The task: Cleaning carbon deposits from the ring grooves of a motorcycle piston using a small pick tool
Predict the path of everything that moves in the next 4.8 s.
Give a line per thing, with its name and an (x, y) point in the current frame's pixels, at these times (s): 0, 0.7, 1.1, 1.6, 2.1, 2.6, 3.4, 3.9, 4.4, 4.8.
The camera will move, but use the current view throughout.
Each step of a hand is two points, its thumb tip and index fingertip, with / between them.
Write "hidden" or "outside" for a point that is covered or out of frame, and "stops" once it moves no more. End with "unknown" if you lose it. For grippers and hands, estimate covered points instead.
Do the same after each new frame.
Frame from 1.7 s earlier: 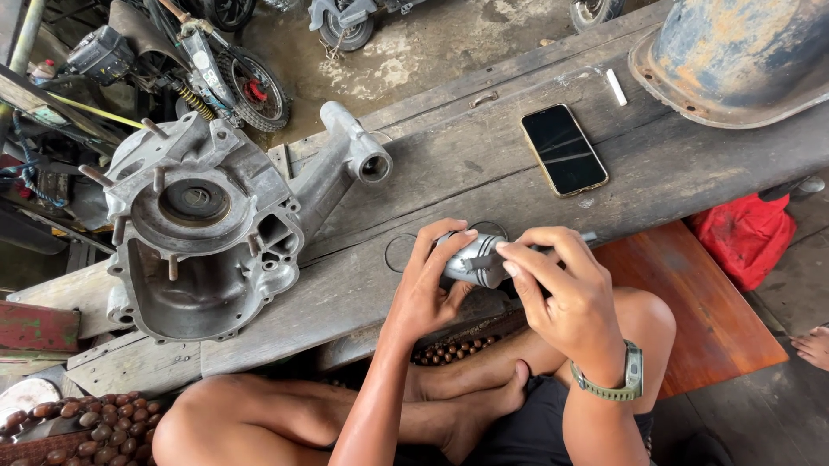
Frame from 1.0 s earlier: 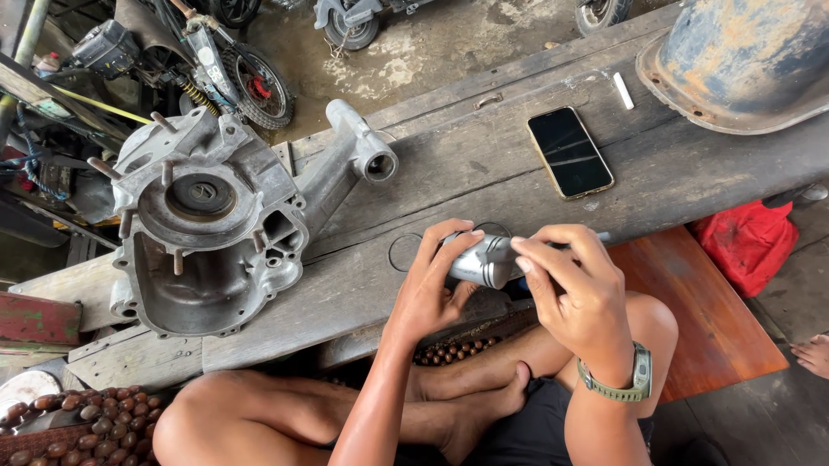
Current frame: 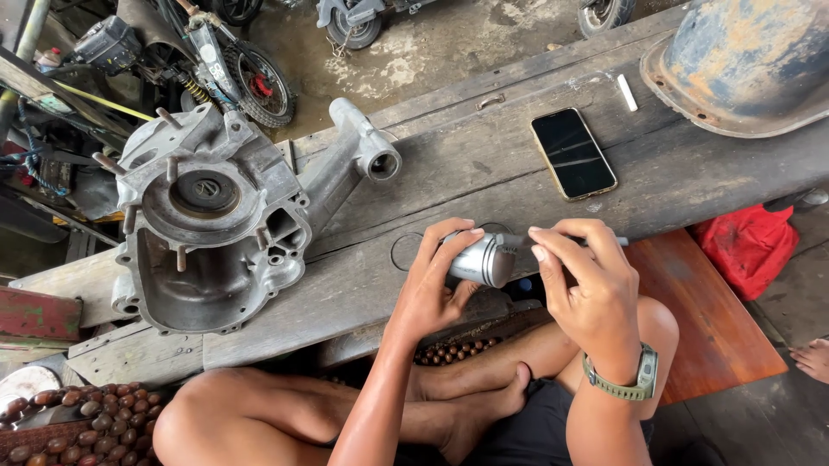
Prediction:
thin flat metal scraping tool: (530, 242) (523, 246) (530, 243) (513, 260) (528, 244) (522, 253) (516, 256) (529, 254) (521, 257) (516, 259)
right hand: (543, 244)/(530, 234) (534, 251)/(521, 241) (543, 244)/(528, 236) (526, 259)/(509, 251) (541, 247)/(526, 236) (534, 253)/(516, 245) (530, 260)/(515, 253) (541, 249)/(525, 241) (535, 254)/(520, 245) (532, 257)/(517, 252)

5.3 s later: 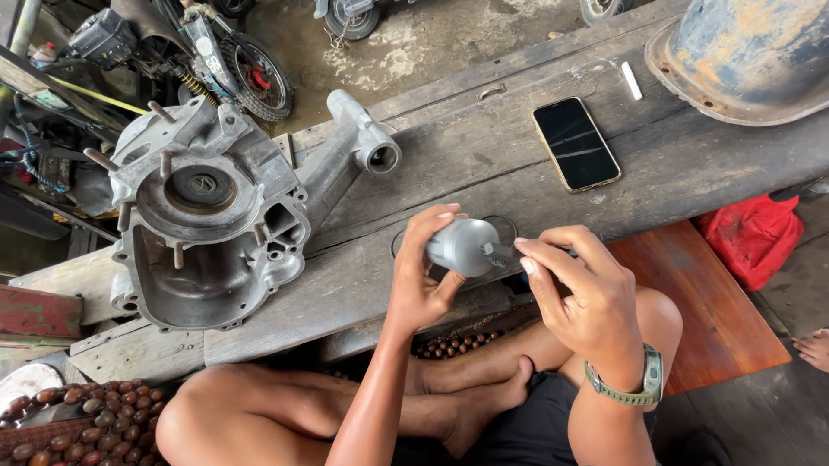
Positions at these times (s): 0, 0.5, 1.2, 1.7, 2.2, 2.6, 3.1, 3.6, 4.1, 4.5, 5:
left hand: (480, 260)/(454, 216) (485, 267)/(452, 212) (488, 269)/(459, 215) (489, 274)/(466, 219) (480, 271)/(447, 218) (475, 275)/(452, 216) (472, 270)/(446, 212) (480, 280)/(456, 219) stops

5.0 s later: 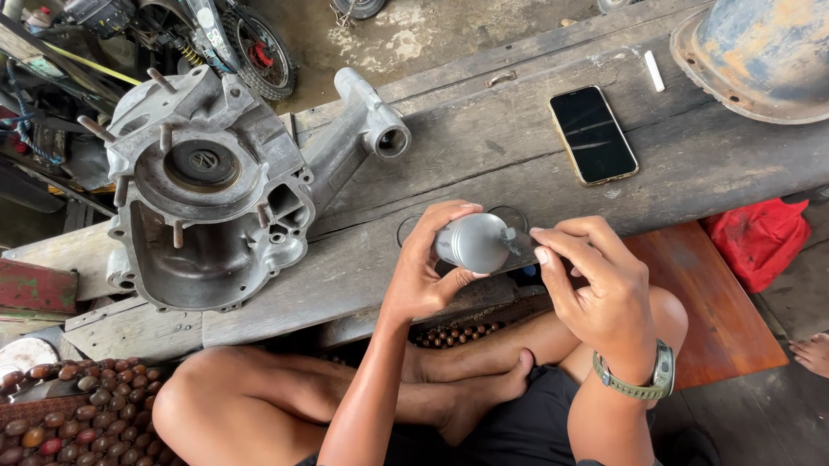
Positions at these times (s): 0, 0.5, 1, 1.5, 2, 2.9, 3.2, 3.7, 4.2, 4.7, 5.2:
silver metal piston: (473, 243) (476, 246) (474, 243) (468, 237) (468, 236) (474, 240) (474, 238) (476, 244) (473, 237) (465, 235) (457, 237)
thin flat metal scraping tool: (532, 245) (536, 242) (533, 246) (526, 251) (524, 253) (530, 249) (529, 255) (531, 246) (517, 257) (522, 249) (515, 245)
left hand: (489, 270)/(471, 211) (492, 271)/(475, 213) (486, 269)/(470, 209) (483, 262)/(464, 204) (485, 263)/(465, 204) (488, 265)/(470, 206) (487, 265)/(470, 206) (489, 274)/(477, 213) (484, 267)/(468, 206) (477, 273)/(458, 205) (456, 261)/(446, 204)
right hand: (544, 246)/(529, 237) (548, 242)/(533, 234) (545, 247)/(530, 238) (537, 250)/(524, 242) (535, 253)/(523, 244) (540, 248)/(527, 240) (541, 254)/(529, 245) (542, 251)/(537, 234) (530, 263)/(524, 247) (532, 254)/(528, 239) (527, 251)/(521, 235)

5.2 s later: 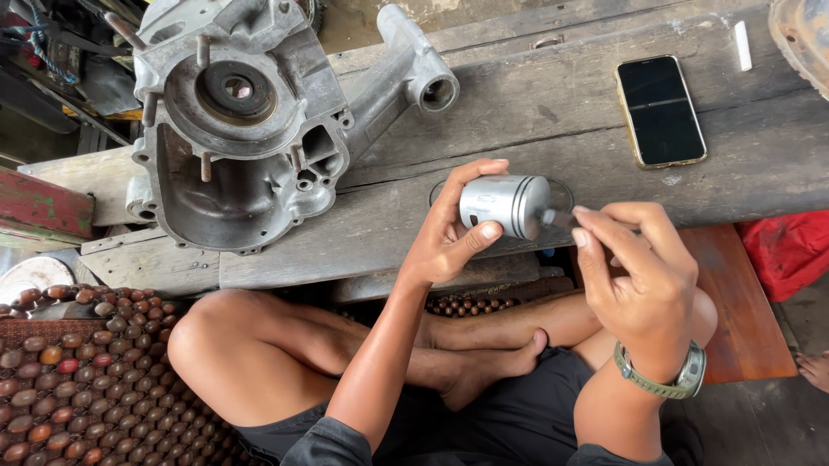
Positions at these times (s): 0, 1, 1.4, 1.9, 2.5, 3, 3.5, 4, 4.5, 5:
silver metal piston: (505, 206) (490, 215) stops
thin flat metal scraping tool: (571, 221) (548, 229) (547, 233) (550, 225) (535, 240) (541, 236) (553, 228) (538, 236) (539, 235) (554, 222)
left hand: (501, 231)/(498, 168) (480, 205)/(491, 185) (478, 202)/(493, 184) (481, 203)/(493, 185) (476, 198)/(493, 182) stops
right hand: (582, 230)/(581, 211) (559, 231)/(552, 214) (556, 235)/(549, 219) (559, 231)/(555, 214) (538, 246)/(543, 233) (548, 234)/(547, 232) (561, 225)/(556, 223) (545, 234)/(543, 233) (548, 234)/(544, 230) (567, 220)/(558, 215)

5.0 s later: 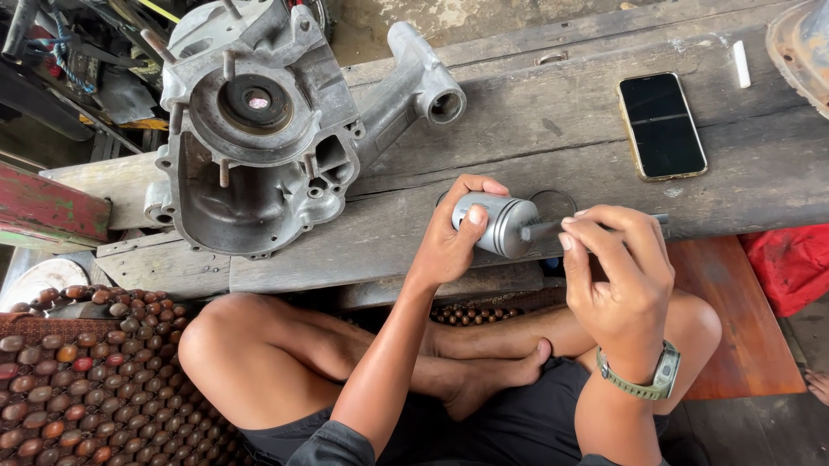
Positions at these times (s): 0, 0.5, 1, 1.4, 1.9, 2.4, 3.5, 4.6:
thin flat metal scraping tool: (558, 228) (535, 248) (558, 232) (568, 226) (550, 240) (564, 233) (560, 238) (540, 239)
left hand: (480, 205)/(504, 191) (479, 206)/(501, 190) (484, 213)/(504, 192) (491, 218)/(509, 195) (490, 216)/(509, 196) (498, 220)/(513, 201) (505, 230)/(512, 202) (498, 213)/(507, 213)
right hand: (571, 226)/(561, 221) (543, 242)/(535, 242) (572, 228)/(559, 224) (584, 220)/(569, 220) (561, 235)/(550, 235) (582, 229)/(566, 228) (570, 242)/(564, 231) (551, 246)/(541, 234)

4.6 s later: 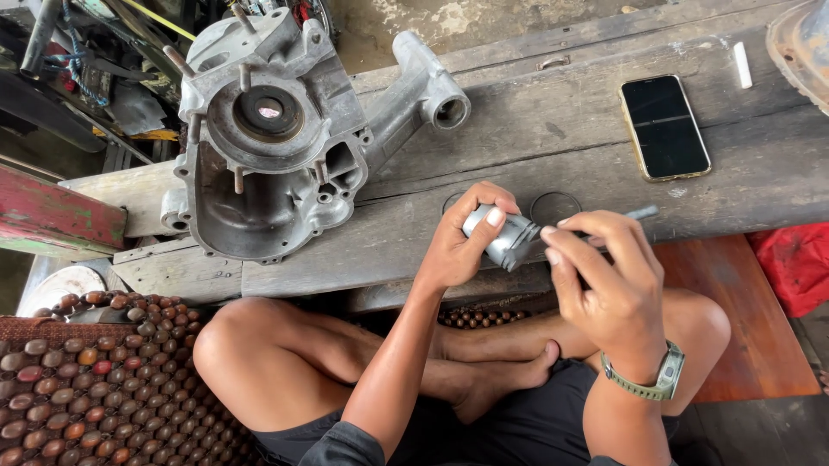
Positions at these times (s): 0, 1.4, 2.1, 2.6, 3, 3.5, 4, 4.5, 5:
silver metal piston: (503, 238) (499, 233) (498, 235) (499, 237) (499, 237) (497, 232) (487, 216) (494, 204) (494, 207)
thin flat metal scraping tool: (544, 239) (540, 243) (539, 251) (552, 236) (564, 231) (554, 230) (545, 225) (536, 244) (548, 233)
left hand: (503, 214)/(511, 214) (493, 208)/(513, 193) (494, 212)/(513, 199) (488, 211)/(511, 202) (482, 205)/(515, 201) (467, 199)/(507, 194) (461, 207)/(484, 180) (460, 185)/(493, 173) (461, 188)/(495, 174)
right hand: (555, 246)/(545, 234) (548, 239)/(537, 227) (544, 245)/(529, 237) (560, 228)/(547, 221) (578, 226)/(563, 215) (567, 228)/(554, 218) (559, 231)/(544, 221) (544, 256)/(539, 238) (556, 246)/(554, 227)

